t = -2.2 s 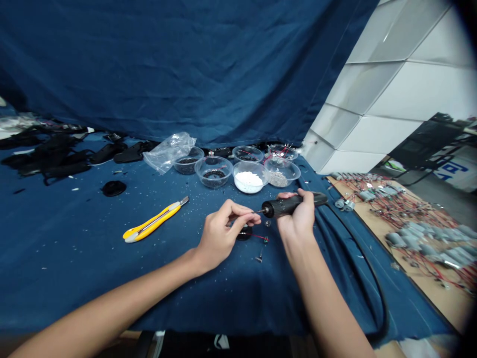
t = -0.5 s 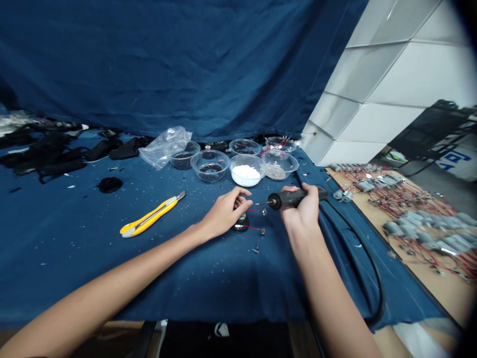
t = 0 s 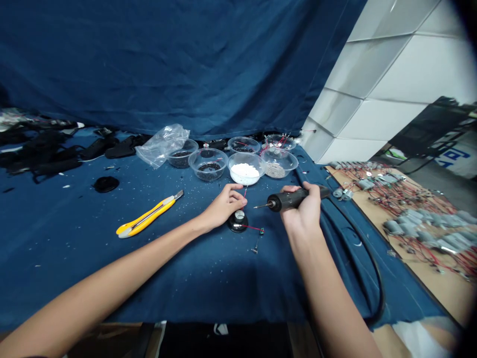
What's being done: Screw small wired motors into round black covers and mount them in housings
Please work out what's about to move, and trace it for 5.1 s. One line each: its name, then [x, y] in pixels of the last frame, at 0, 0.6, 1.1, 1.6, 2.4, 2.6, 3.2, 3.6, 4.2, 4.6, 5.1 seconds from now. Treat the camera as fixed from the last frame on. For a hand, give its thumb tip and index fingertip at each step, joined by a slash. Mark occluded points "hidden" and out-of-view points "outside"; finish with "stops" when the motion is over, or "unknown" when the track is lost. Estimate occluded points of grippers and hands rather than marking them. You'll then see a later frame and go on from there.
black corded electric screwdriver: [297, 197] [300, 198] [313, 195] [314, 189] [311, 187] [304, 185] [297, 176] [292, 169] [289, 202] stops
wired motor with round black cover: [238, 221] [238, 218] [237, 218] [235, 217] [235, 218] [234, 218] [232, 217] [232, 218] [234, 219] [235, 217] [230, 214]
black oval housing: hidden hidden hidden hidden hidden hidden hidden hidden [115, 151] [115, 151] [123, 142]
left hand: [247, 201]/[244, 190] [235, 230]/[241, 225] [236, 231]/[241, 226] [236, 229]/[239, 225] [235, 228]/[239, 225] [235, 228]/[238, 226] [236, 229]/[236, 227] [236, 227]/[238, 226] [236, 225]/[236, 226] [237, 225]/[237, 222] [139, 144]/[126, 143]
right hand: [302, 182]/[306, 188] [304, 183]/[307, 188] [310, 182]/[311, 187] [296, 182]/[300, 186] [285, 182]/[294, 183] [264, 184]/[280, 181] unknown

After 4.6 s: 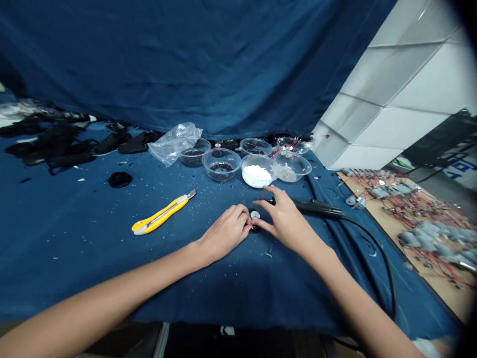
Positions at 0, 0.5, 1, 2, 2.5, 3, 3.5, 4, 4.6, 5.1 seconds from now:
black corded electric screwdriver: [308, 208] [308, 208] [308, 208] [308, 208] [308, 208] [308, 208] [308, 208] [308, 208] [311, 196] [360, 171]
wired motor with round black cover: [254, 220] [249, 220] [252, 221] [251, 225] [250, 225] [252, 225] [226, 212] [228, 226] stops
black oval housing: [133, 146] [138, 138] [135, 133] [233, 226] [235, 225] [244, 229] [245, 232] [244, 228] [245, 227] [249, 226]
left hand: [253, 228]/[252, 225] [154, 141]/[140, 139] [146, 138]/[137, 134] [233, 244]/[239, 227] [234, 240]/[241, 226] [246, 232]/[258, 233] [235, 216]/[231, 209] [240, 245]/[239, 210] [233, 244]/[236, 218] [236, 223]/[237, 199]
right hand: [255, 219]/[255, 205] [250, 220]/[253, 215] [256, 222]/[255, 217] [250, 230]/[251, 222] [249, 235]/[248, 217] [245, 244]/[246, 222] [300, 204]/[294, 211] [302, 200]/[292, 214] [309, 193]/[309, 196] [372, 164]/[371, 164]

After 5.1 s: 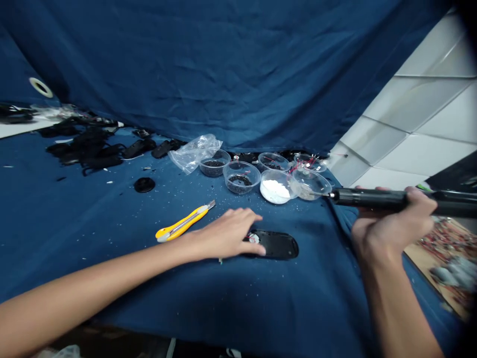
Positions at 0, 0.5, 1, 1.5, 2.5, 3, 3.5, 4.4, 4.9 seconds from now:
black corded electric screwdriver: [402, 201] [410, 205] [398, 210] [378, 214] [341, 218] [337, 219] [361, 224] [332, 203] [312, 190]
left hand: [264, 240]/[262, 215] [212, 171]/[211, 168] [212, 163]/[214, 163] [220, 160]/[219, 160] [287, 218]/[280, 221] [287, 218]/[279, 223] [275, 258]/[270, 230] stops
right hand: [413, 195]/[413, 194] [397, 203]/[399, 197] [387, 201]/[387, 201] [372, 203]/[371, 205] [342, 206]/[338, 210] [338, 207]/[335, 211] [360, 211]/[355, 213] unknown

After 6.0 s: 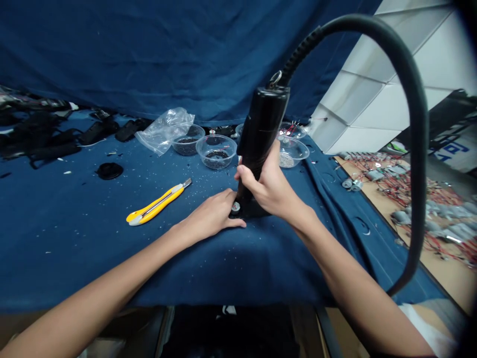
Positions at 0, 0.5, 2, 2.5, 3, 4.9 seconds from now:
black corded electric screwdriver: [259, 139] [271, 148] [297, 185] stops
wired motor with round black cover: [236, 208] [234, 209] hidden hidden outside hidden
black oval housing: [251, 210] [253, 210] hidden hidden outside outside
right hand: [237, 169]/[249, 147] [242, 202]/[244, 197] [272, 189]/[266, 193] [282, 190]/[274, 195] [279, 190]/[272, 197] [316, 200]/[305, 201]

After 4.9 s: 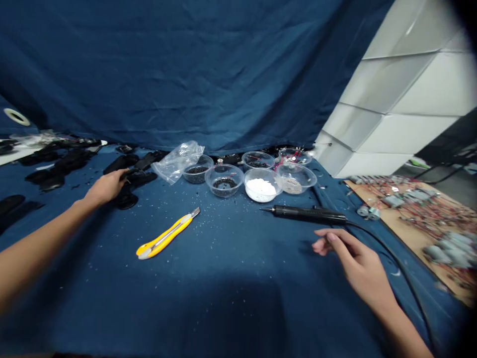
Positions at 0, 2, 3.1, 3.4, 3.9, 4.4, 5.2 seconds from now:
small silver motor with red wires: hidden [473, 245] [289, 229] [264, 240] stops
left hand: [129, 182]/[129, 170] [162, 183]/[167, 171] [214, 171]/[218, 168] [227, 171]/[231, 170] [263, 183]/[263, 183] [258, 193]/[260, 192] [265, 189]/[268, 186]
right hand: [329, 236]/[318, 235] [452, 240]/[439, 240] [287, 238]/[287, 232] [261, 246]/[257, 235] [272, 245]/[262, 235] [290, 240]/[273, 232] [271, 241]/[267, 233]

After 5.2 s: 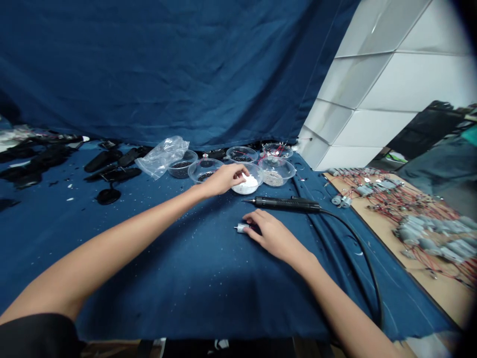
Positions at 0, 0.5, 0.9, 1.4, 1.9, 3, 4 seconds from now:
small silver motor with red wires: [242, 228] [243, 227] [241, 228] [241, 228] [238, 233] [227, 236] [225, 238]
yellow utility knife: [149, 228] [149, 228] [149, 228] [149, 228] [149, 228] [181, 256] [198, 261]
left hand: [244, 180]/[247, 178] [220, 226]/[220, 226] [214, 226]/[216, 225] [212, 226]/[215, 225] [223, 236]/[223, 234] [179, 260]/[185, 248] [194, 272]/[199, 250]
right hand: [246, 228]/[244, 222] [243, 231]/[240, 223] [240, 233]/[241, 238] [246, 222]/[246, 245] [235, 224]/[240, 238] [226, 236]/[226, 239] [225, 235]/[225, 239]

